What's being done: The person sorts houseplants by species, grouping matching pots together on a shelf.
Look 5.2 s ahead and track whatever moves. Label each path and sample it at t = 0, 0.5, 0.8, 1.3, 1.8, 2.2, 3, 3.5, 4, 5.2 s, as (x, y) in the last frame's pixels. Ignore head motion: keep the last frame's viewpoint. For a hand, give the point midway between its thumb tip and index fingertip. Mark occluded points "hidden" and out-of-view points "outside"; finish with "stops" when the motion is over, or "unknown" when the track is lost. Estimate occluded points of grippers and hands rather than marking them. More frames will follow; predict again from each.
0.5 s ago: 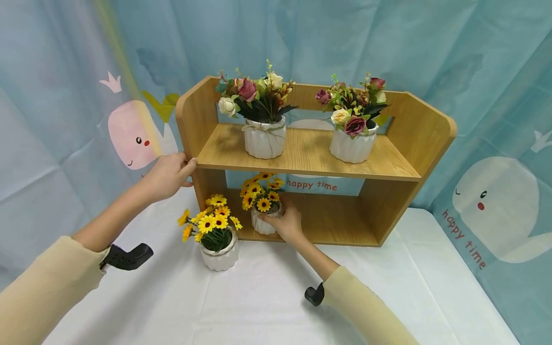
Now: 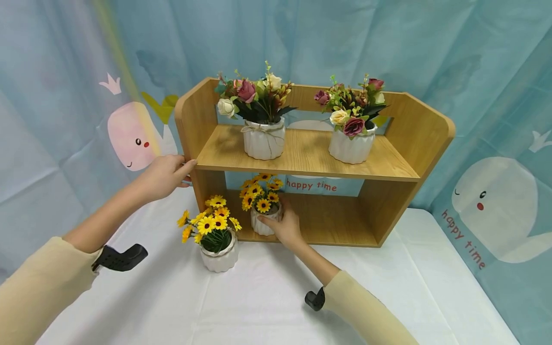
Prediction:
yellow sunflowers in white pot with twine: (216, 240) (216, 240) (216, 240) (216, 240) (216, 240) (216, 240) (216, 238) (216, 238) (216, 239) (217, 252)
right hand: (261, 206) (264, 214) (261, 223) (246, 234) (229, 242) (220, 244) (209, 245) (209, 243) (208, 245) (214, 255)

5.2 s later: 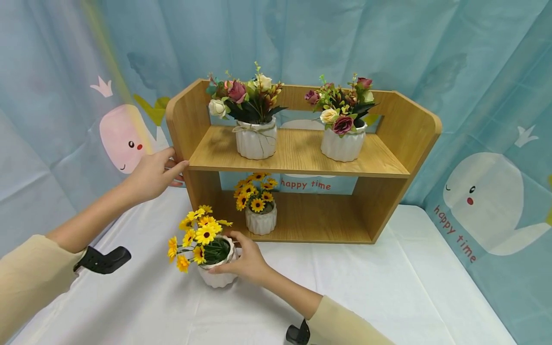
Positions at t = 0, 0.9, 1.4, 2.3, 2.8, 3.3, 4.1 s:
yellow sunflowers in white pot with twine: (211, 252) (238, 253) (262, 249) (299, 235) (314, 224) (320, 217) (326, 211)
right hand: (209, 255) (238, 259) (264, 258) (302, 245) (316, 233) (321, 226) (324, 219)

